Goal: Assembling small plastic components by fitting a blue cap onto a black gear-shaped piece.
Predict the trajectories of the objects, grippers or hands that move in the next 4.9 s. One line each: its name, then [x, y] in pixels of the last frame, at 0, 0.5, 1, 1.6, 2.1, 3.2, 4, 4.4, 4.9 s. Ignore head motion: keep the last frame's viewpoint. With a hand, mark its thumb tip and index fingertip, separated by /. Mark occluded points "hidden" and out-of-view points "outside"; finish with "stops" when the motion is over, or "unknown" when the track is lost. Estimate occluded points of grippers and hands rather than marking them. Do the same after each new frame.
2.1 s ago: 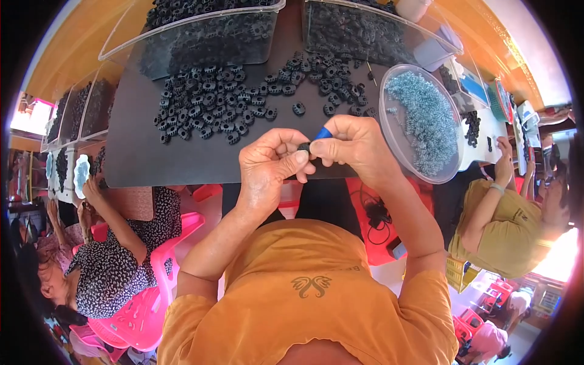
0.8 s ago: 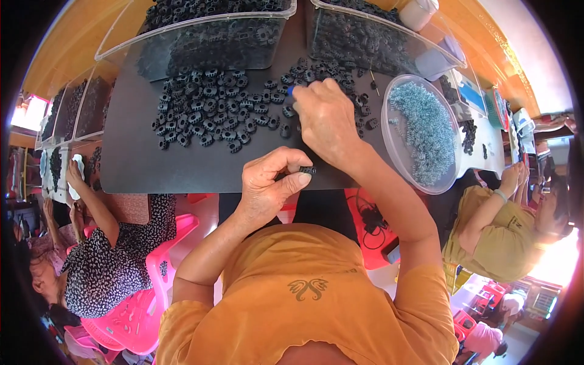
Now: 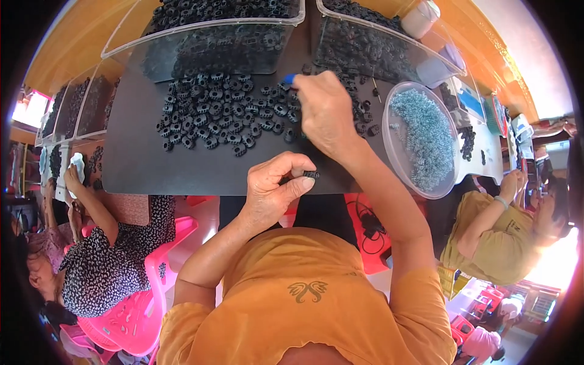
black gear-shaped piece: [310, 174] [310, 176] [311, 173] [302, 163] [306, 162] [306, 168] [305, 161] hidden hidden
small black plastic insert: hidden hidden hidden hidden [318, 159] [313, 170] [312, 162] hidden hidden
left hand: [308, 183]/[308, 170] [309, 183]/[309, 171] [309, 180]/[309, 169] [302, 167]/[299, 154] [307, 166]/[306, 154] [307, 168]/[307, 164] [304, 163]/[306, 158] [306, 169]/[316, 159] [307, 177]/[313, 164]
right hand: [305, 99]/[296, 87] [333, 95]/[331, 88] [307, 94]/[304, 87] [321, 124]/[324, 117] [327, 156]/[326, 151] [319, 168]/[324, 161] [318, 164]/[316, 157] [339, 157]/[341, 150] [336, 156]/[338, 147]

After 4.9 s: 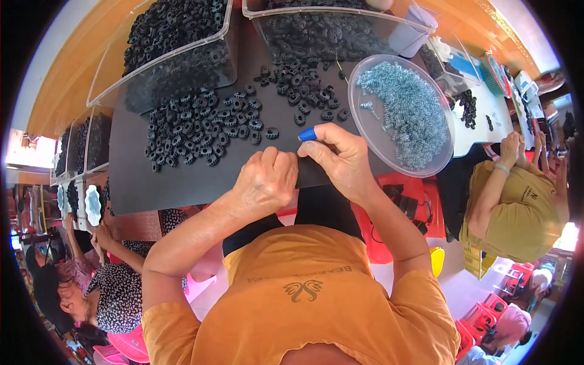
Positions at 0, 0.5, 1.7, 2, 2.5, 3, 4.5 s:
left hand: [283, 174]/[287, 161] [275, 127]/[281, 112] [253, 113]/[256, 97] [258, 87]/[268, 79] [256, 77]/[273, 65] [265, 86]/[264, 77] [290, 148]/[293, 140]
right hand: [306, 149]/[307, 140] [309, 153]/[307, 150] [306, 155]/[305, 148] [304, 159]/[308, 151] [305, 158]/[309, 152] [303, 157]/[306, 150] [390, 110]/[392, 103]

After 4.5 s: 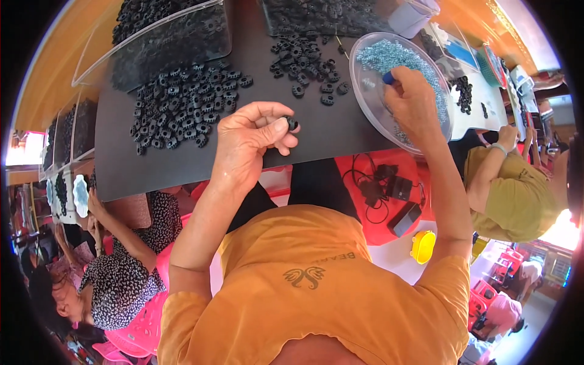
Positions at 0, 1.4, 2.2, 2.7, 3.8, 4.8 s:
black gear-shaped piece: [290, 123] [292, 136] [290, 141] [269, 131] hidden [265, 136]
left hand: [287, 119]/[289, 112] [289, 137]/[287, 127] [289, 141]/[286, 130] [267, 134]/[267, 123] unknown
right hand: [389, 86]/[391, 79] [314, 140]/[311, 128] [305, 138]/[307, 131] [289, 109]/[293, 109] [282, 89]/[281, 85] [286, 108]/[277, 103]

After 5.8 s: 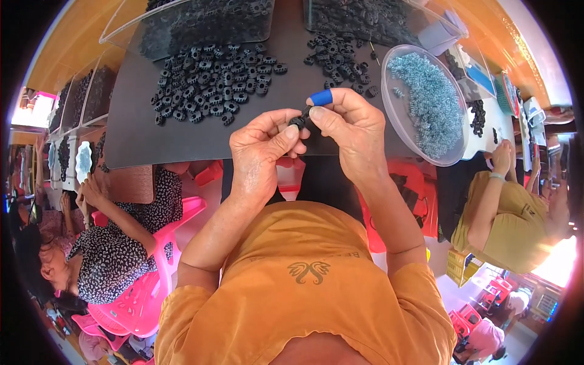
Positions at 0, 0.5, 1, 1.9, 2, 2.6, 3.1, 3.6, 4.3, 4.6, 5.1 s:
small black plastic insert: [308, 112] [304, 122] [301, 127] hidden hidden hidden hidden hidden hidden hidden hidden
black gear-shaped piece: [329, 84] [329, 84] [329, 84] [329, 84] [329, 84] [329, 84] [329, 84] [331, 86] [324, 99] [321, 105] hidden
left hand: [297, 125]/[297, 116] [295, 129]/[299, 121] [293, 126]/[296, 119] [292, 125]/[291, 122] [295, 131]/[294, 125] [296, 127]/[299, 119] outside [315, 87]/[322, 77] [314, 100]/[322, 88] [314, 112]/[323, 94] [328, 117]/[333, 106]
right hand: [315, 112]/[313, 101] [311, 122]/[310, 115] [306, 123]/[314, 120] [332, 125]/[331, 118] [332, 127]/[332, 121] [328, 128]/[328, 122] [328, 131]/[327, 125] [329, 133]/[328, 127] [417, 115]/[418, 113] [404, 97]/[404, 92] [407, 100]/[411, 95]

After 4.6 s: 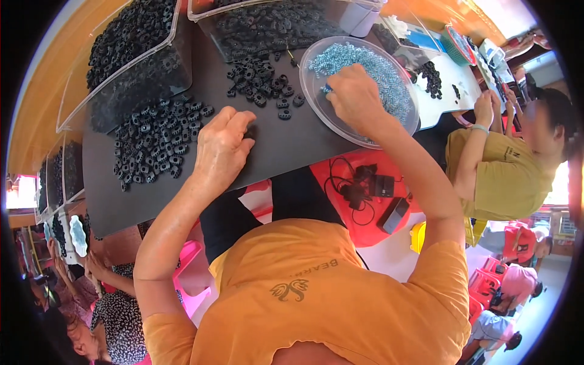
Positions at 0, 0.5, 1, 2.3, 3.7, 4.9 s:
small light blue spring: hidden hidden [296, 106] [250, 105] stops
left hand: [249, 140]/[250, 121] [260, 141]/[259, 131] [273, 113]/[272, 107] [244, 99]/[245, 111] [241, 101]/[243, 113] [238, 111]/[243, 114]
right hand: [336, 91]/[335, 87] [338, 93]/[342, 87] [309, 101]/[307, 105] [254, 111]/[257, 102] stops

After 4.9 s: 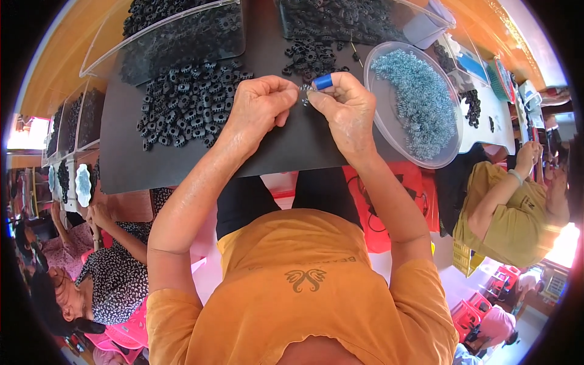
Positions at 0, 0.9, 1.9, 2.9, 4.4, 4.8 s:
small light blue spring: [304, 90] [308, 93] [308, 90] hidden [295, 122] [291, 127]
left hand: [293, 91]/[297, 96] [306, 84]/[302, 100] [300, 76]/[297, 92] [302, 105]/[297, 95] [277, 127]/[283, 116] [280, 131]/[284, 120]
right hand: [311, 94]/[316, 87] [312, 96]/[318, 90] [313, 96]/[317, 90] [310, 96]/[310, 93] [306, 121]/[313, 113] [306, 125]/[302, 119]

